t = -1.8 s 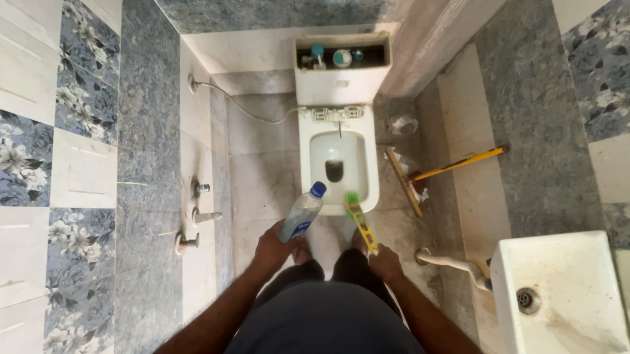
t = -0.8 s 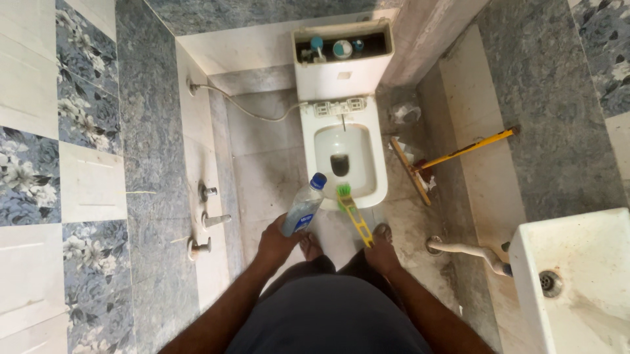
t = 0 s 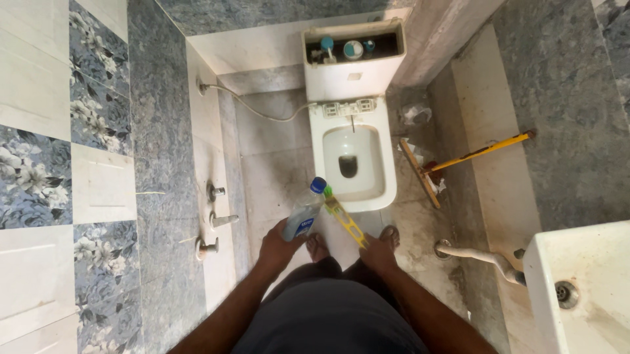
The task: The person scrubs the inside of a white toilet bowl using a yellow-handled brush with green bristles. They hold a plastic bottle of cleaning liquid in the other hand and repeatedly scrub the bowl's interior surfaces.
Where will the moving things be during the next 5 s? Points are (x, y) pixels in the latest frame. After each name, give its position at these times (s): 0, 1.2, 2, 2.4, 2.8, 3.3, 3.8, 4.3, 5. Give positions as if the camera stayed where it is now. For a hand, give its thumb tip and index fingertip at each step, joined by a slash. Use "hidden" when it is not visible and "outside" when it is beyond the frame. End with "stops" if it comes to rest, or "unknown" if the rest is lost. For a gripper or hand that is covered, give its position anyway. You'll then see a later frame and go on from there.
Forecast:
clear plastic bottle with blue cap: (304, 210) (289, 207) (290, 202) (290, 202) (291, 202) (293, 201) (293, 202) (290, 205) (290, 207)
yellow toilet brush with green bristles: (345, 217) (327, 132) (348, 140) (348, 136) (347, 139) (345, 141) (352, 147) (350, 150) (340, 159)
left hand: (307, 237)/(294, 221) (292, 230)/(280, 214) (294, 226)/(283, 213) (294, 227)/(282, 213) (296, 226)/(283, 213) (297, 226)/(285, 213) (297, 226)/(285, 214) (294, 230)/(281, 216) (294, 232)/(283, 218)
right hand: (360, 249)/(365, 233) (336, 155)/(339, 155) (353, 165)/(358, 162) (355, 161)/(359, 159) (357, 161)/(359, 159) (357, 163)/(357, 161) (357, 171)/(360, 168) (345, 176)/(348, 179) (343, 184)/(344, 183)

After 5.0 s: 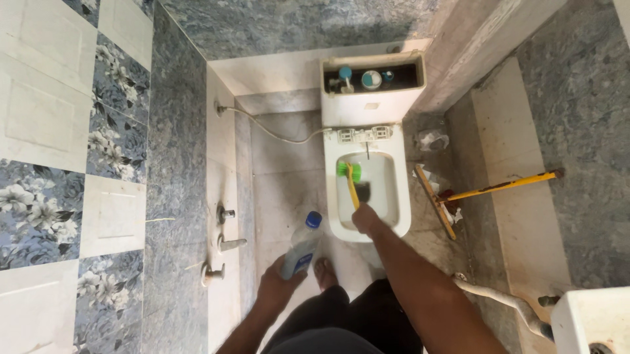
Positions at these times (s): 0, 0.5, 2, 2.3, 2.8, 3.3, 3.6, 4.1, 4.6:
clear plastic bottle with blue cap: (301, 246) (309, 248) (337, 249) (337, 251) (340, 249) (362, 247) (371, 249) (376, 249) (381, 249)
yellow toilet brush with green bristles: (353, 191) (355, 222) (388, 250) (396, 249) (397, 242) (414, 227) (418, 222) (412, 205) (417, 206)
left hand: (304, 273)/(293, 256) (310, 274)/(301, 258) (330, 278)/(321, 254) (330, 280)/(318, 255) (335, 281)/(322, 259) (369, 278)/(347, 261) (383, 279)/(357, 262) (389, 279)/(365, 265) (393, 278)/(366, 263)
right hand: (355, 217)/(356, 215) (362, 250)/(363, 244) (405, 280)/(406, 276) (416, 278)/(415, 273) (422, 270)/(419, 266) (444, 255)/(442, 254) (445, 242)/(444, 244) (435, 220)/(436, 220) (446, 220)/(445, 221)

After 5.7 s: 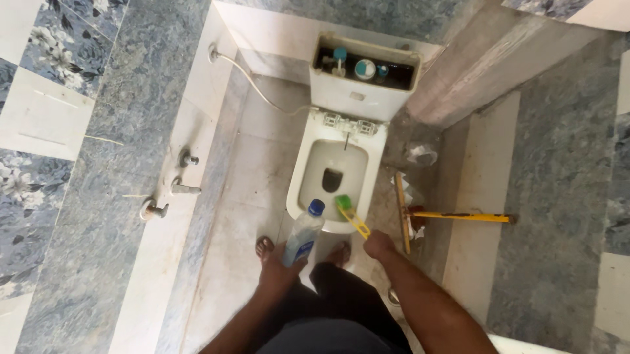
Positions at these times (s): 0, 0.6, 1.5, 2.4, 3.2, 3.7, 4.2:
clear plastic bottle with blue cap: (304, 234) (296, 229) (300, 223) (288, 211) (290, 210) (294, 221) (285, 226)
yellow toilet brush with green bristles: (354, 219) (327, 207) (356, 191) (327, 199) (358, 231) (362, 238) (355, 246)
left hand: (305, 261)/(291, 243) (298, 252)/(284, 239) (301, 245)/(287, 232) (292, 233)/(279, 224) (292, 241)/(275, 222) (293, 254)/(281, 232) (281, 260)/(271, 237)
right hand: (368, 241)/(371, 238) (342, 229)/(343, 228) (366, 216)/(370, 212) (345, 217)/(349, 215) (373, 261)/(380, 255) (376, 269)/(383, 266) (367, 279)/(376, 273)

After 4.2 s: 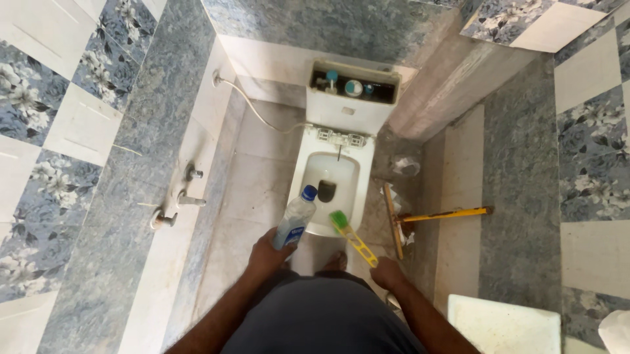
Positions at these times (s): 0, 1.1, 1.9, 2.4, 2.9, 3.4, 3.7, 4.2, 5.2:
clear plastic bottle with blue cap: (295, 218) (272, 208) (268, 203) (267, 205) (269, 205) (270, 205) (269, 207) (269, 206) (276, 208)
yellow toilet brush with green bristles: (355, 240) (338, 244) (329, 246) (333, 245) (328, 246) (326, 243) (324, 243) (332, 242) (334, 242)
left hand: (294, 247)/(282, 229) (259, 232)/(257, 215) (256, 229)/(254, 210) (256, 230)/(253, 213) (257, 231)/(254, 212) (258, 229)/(255, 211) stops
right hand: (369, 268)/(376, 263) (338, 274)/(347, 274) (331, 277)/(337, 279) (329, 271)/(334, 280) (324, 272)/(335, 278) (327, 274)/(333, 280) (327, 275)/(335, 277) (325, 267)/(332, 271) (330, 269)/(335, 275)

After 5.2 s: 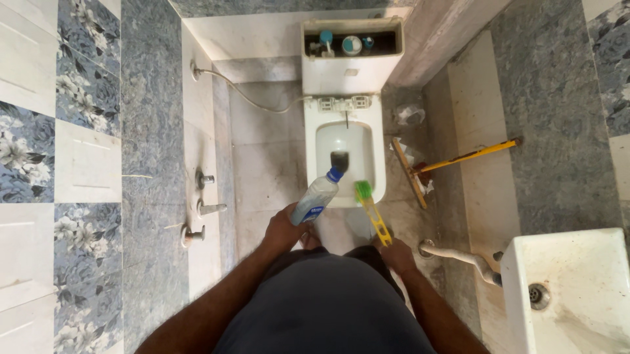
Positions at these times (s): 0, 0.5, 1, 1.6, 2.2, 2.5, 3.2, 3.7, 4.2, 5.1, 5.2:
clear plastic bottle with blue cap: (316, 198) (317, 200) (316, 200) (317, 200) (317, 200) (317, 201) (319, 202) (320, 204) (320, 201) (329, 191) (331, 189)
yellow toilet brush with green bristles: (374, 214) (367, 217) (375, 214) (375, 213) (368, 214) (371, 214) (395, 208) (390, 207) (385, 185) (388, 144) (393, 136)
left hand: (309, 225)/(299, 205) (309, 226)/(300, 206) (310, 227)/(300, 207) (309, 226)/(302, 207) (310, 227)/(303, 208) (310, 227)/(303, 208) (309, 229)/(305, 210) (311, 229)/(307, 210) (313, 226)/(308, 210) (330, 216)/(316, 196) (333, 214)/(320, 197)
right hand: (379, 242)/(383, 246) (375, 244)/(384, 248) (386, 245)/(390, 245) (383, 242)/(387, 246) (376, 242)/(383, 245) (381, 244)/(387, 249) (407, 249)/(410, 239) (396, 245)/(399, 235) (391, 216)/(395, 206) (398, 169)/(401, 163) (401, 168)/(403, 170)

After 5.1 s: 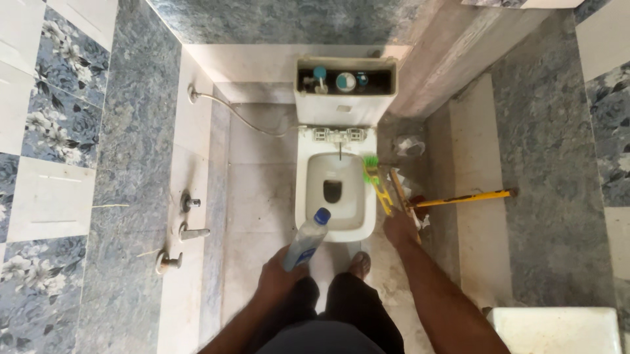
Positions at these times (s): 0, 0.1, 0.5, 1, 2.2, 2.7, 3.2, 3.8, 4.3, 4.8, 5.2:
clear plastic bottle with blue cap: (307, 241) (310, 240) (317, 239) (320, 243) (335, 249) (337, 251) (338, 251) (330, 244) (310, 249) (293, 248) (290, 247)
yellow toilet brush with green bristles: (380, 188) (386, 179) (375, 172) (388, 198) (388, 233) (388, 234) (388, 235) (378, 236) (359, 219) (332, 213) (342, 209)
left hand: (305, 269)/(294, 244) (308, 268)/(298, 246) (321, 264)/(306, 246) (327, 271)/(311, 253) (342, 278)/(325, 260) (332, 282)/(319, 274) (330, 280)/(318, 271) (337, 269)/(318, 253) (325, 266)/(306, 255) (305, 260)/(291, 254) (302, 258)/(289, 253)
right hand: (388, 215)/(392, 208) (391, 214)/(394, 215) (389, 197)/(388, 196) (406, 227)/(406, 216) (413, 262)/(409, 249) (411, 262)/(409, 249) (412, 264)/(407, 249) (400, 268)/(401, 251) (366, 243)/(370, 239) (346, 233)/(347, 229) (350, 232)/(352, 226)

